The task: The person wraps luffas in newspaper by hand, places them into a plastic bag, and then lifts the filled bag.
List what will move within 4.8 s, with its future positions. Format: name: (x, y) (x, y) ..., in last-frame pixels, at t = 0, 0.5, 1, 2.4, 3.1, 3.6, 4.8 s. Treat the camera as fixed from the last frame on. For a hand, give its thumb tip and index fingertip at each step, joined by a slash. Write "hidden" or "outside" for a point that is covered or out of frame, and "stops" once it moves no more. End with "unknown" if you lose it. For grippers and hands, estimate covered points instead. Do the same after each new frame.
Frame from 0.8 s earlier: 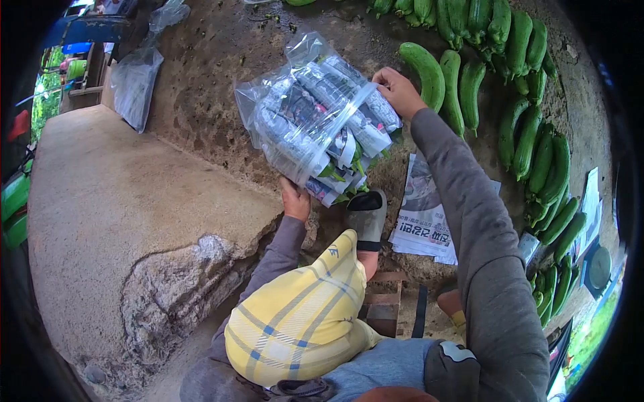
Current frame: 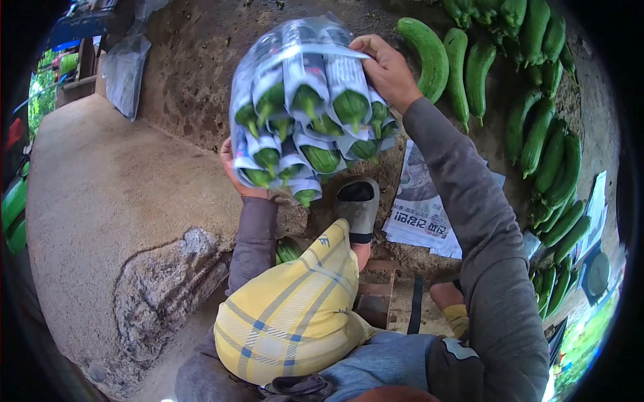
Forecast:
clear plastic bag of newspaper-wrapped luffas: (310, 109) (312, 102) (310, 79) hidden hidden hidden hidden
left hand: (239, 148)/(233, 138) (224, 130)/(226, 119) (210, 98)/(216, 91) unknown
right hand: (358, 58)/(350, 48) (383, 44)/(373, 37) (397, 23)/(388, 14) unknown

